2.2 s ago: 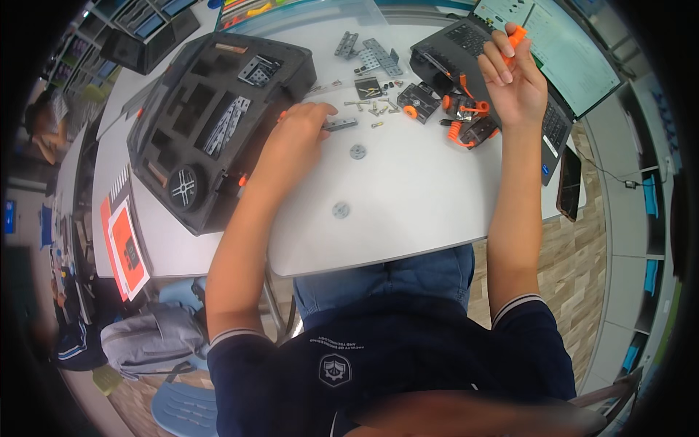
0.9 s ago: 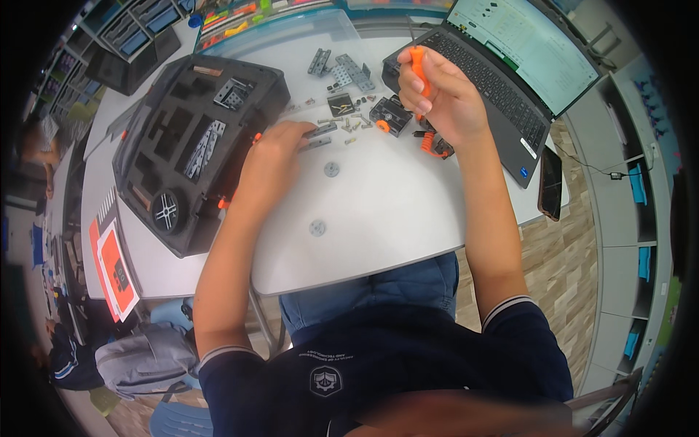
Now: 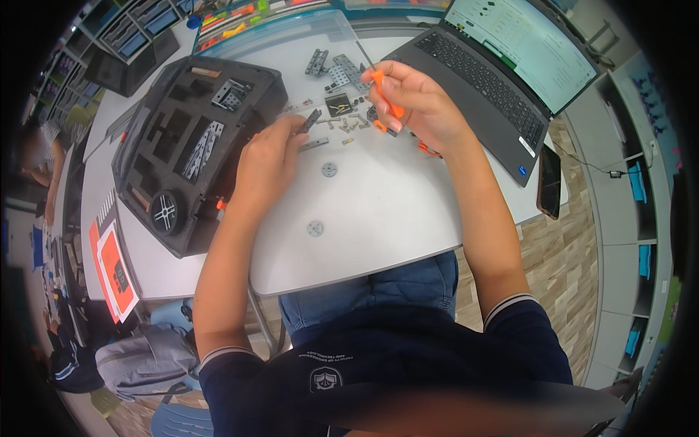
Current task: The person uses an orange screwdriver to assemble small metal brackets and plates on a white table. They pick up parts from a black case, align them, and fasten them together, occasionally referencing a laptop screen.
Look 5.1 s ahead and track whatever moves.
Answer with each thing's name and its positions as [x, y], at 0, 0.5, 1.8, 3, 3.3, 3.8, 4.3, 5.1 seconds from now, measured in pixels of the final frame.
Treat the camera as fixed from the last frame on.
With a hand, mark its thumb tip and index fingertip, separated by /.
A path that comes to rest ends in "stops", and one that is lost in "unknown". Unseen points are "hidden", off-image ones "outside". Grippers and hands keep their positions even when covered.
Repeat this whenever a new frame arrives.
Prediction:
orange screwdriver: [382, 87] [375, 94] [360, 117] [376, 102] [377, 101] [386, 91] [402, 80] [397, 80]
long narrow gray metal beam: [309, 121] [301, 115] [319, 129] [329, 125] [327, 127] [334, 116] [346, 100] [349, 94]
long flat perforated metal plate: [204, 149] [204, 149] [204, 149] [204, 149] [204, 149] [215, 130] [216, 131] [208, 144]
left hand: [299, 135]/[296, 124] [298, 132]/[292, 115] [303, 143]/[309, 129] [315, 141]/[318, 124] [307, 136]/[307, 127] [211, 135]/[207, 128] [221, 139]/[209, 132] [213, 127]/[208, 128]
right hand: [381, 81]/[361, 83] [358, 105]/[360, 104] [329, 134]/[337, 126] [342, 112]/[347, 109] [343, 109]/[348, 108] [352, 96]/[357, 96] [368, 78]/[369, 80] [368, 76]/[371, 79]

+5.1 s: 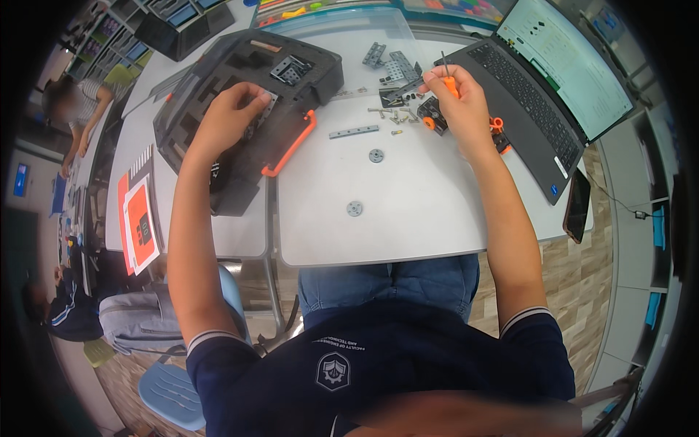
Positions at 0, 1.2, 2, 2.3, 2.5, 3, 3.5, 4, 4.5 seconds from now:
orange screwdriver: [450, 82] [495, 72] [510, 70] [503, 70] [501, 70] [497, 70] [494, 70] [490, 72] [486, 74]
long narrow gray metal beam: [404, 88] [442, 56] [459, 51] [452, 52] [451, 53] [447, 55] [445, 57] [445, 59] [442, 62]
wide gray perforated metal bracket: [374, 55] [380, 49] [389, 96] [428, 141] [436, 148] [440, 153] [437, 140] [432, 139] [420, 138]
left hand: [268, 98]/[261, 99] [369, 67]/[364, 50] [390, 107]/[381, 71] [406, 146]/[384, 113] [411, 154]/[390, 121] [415, 155]/[396, 125] [418, 153]/[396, 120] [414, 150]/[394, 118] [402, 146]/[393, 117]
right hand: [424, 74]/[425, 77] [474, 54]/[470, 56] [489, 53]/[485, 54] [482, 53]/[478, 54] [479, 53]/[476, 54] [475, 54]/[473, 55] [473, 54]/[471, 54] [468, 53]/[468, 54] [465, 57]/[464, 58]

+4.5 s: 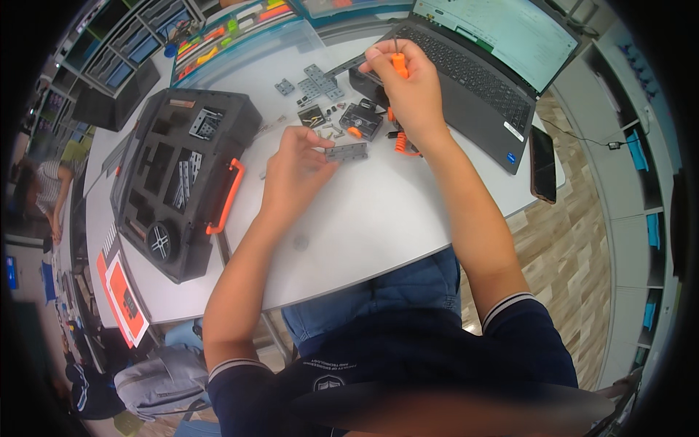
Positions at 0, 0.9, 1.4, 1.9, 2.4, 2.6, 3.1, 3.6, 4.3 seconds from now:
orange screwdriver: [399, 62] [383, 74] [381, 75] [380, 76] [381, 75] [381, 75] [382, 73] [388, 67] [389, 66]
long narrow gray metal beam: [347, 66] [331, 82] [330, 84] [330, 86] [330, 86] [330, 86] [332, 84] [325, 87] [325, 89]
right hand: [369, 52]/[372, 53] [351, 66]/[357, 67] [350, 68]/[354, 68] [348, 69]/[352, 68] [347, 70]/[354, 68] [347, 69]/[352, 67] [349, 69]/[354, 66] [355, 65]/[352, 61] [358, 66]/[354, 70]

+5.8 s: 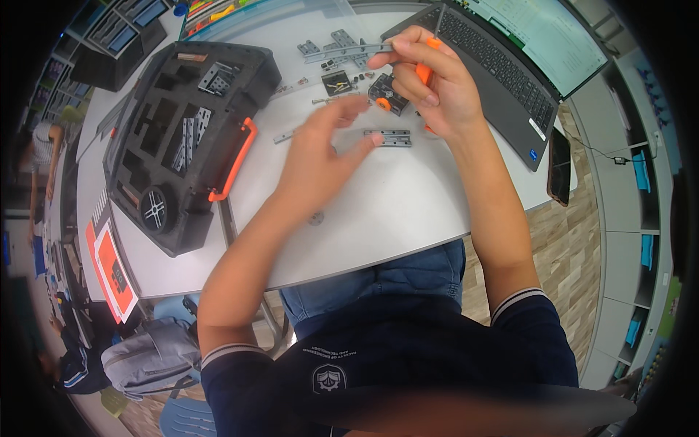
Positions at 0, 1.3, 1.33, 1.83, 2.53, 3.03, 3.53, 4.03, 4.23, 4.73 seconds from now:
orange screwdriver: [427, 60] [378, 82] [378, 82] [374, 94] [372, 112] [397, 63] [409, 53] [394, 67] [393, 68] [390, 71]
long narrow gray metal beam: [349, 52] [292, 58] [292, 58] [307, 66] [321, 72] [325, 75] [335, 64] [335, 86] [320, 97] [297, 122]
left hand: [373, 140]/[362, 101] [269, 78]/[259, 70] [270, 79]/[260, 72] [285, 84]/[275, 77] [290, 91]/[290, 81] [292, 91]/[293, 80] [308, 86]/[298, 70] [309, 104]/[305, 97] [285, 118]/[282, 116] [268, 141]/[265, 144]
right hand: [402, 44]/[405, 52] [353, 77]/[348, 78] [353, 78]/[349, 79] [345, 89]/[344, 87] [341, 107]/[335, 96] [359, 58]/[360, 61] [374, 52]/[373, 58] [362, 70]/[369, 77] [363, 72]/[371, 78] [363, 74]/[378, 85]

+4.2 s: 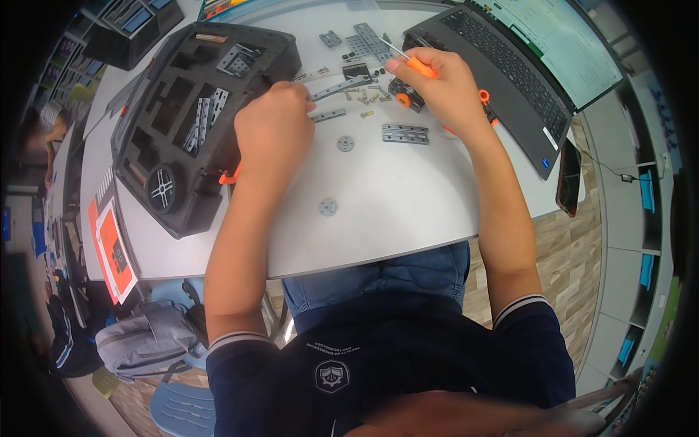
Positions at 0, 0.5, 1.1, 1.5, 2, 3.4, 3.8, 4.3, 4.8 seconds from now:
orange screwdriver: [416, 64] [412, 68] [405, 74] [401, 78] [397, 80] [467, 41] [515, 66] [501, 76] [497, 76]
long narrow gray metal beam: [340, 87] [315, 111] [319, 104] hidden hidden hidden hidden hidden hidden
left hand: [303, 105]/[300, 103] [283, 127]/[280, 130] [297, 126]/[296, 113] [308, 123]/[304, 116] [306, 123]/[301, 117] stops
right hand: [386, 66]/[393, 73] [386, 68]/[399, 80] [383, 73]/[389, 78] [381, 75]/[387, 81] [378, 78]/[387, 84] [455, 34]/[457, 33] [502, 57]/[504, 72] [491, 74]/[496, 83] [489, 71]/[495, 79]

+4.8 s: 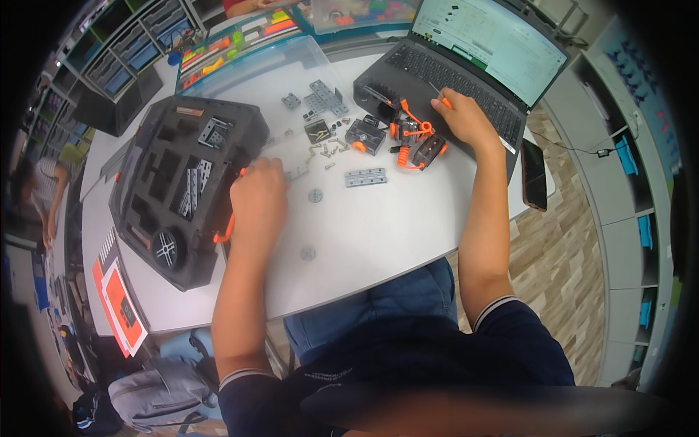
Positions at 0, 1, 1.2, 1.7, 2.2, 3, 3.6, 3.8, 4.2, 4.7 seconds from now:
orange screwdriver: [444, 101] [444, 99] [445, 100] [443, 102] [442, 101] [439, 103] [439, 105] [440, 104] [439, 103] [441, 87]
right hand: [435, 99]/[444, 104] [432, 97]/[435, 96] [432, 98]/[433, 97] [430, 99]/[432, 98] [429, 100]/[431, 98] [426, 103]/[428, 100] [426, 104]/[428, 101] [426, 103]/[428, 98] [427, 102]/[428, 98] [426, 79]/[423, 75]

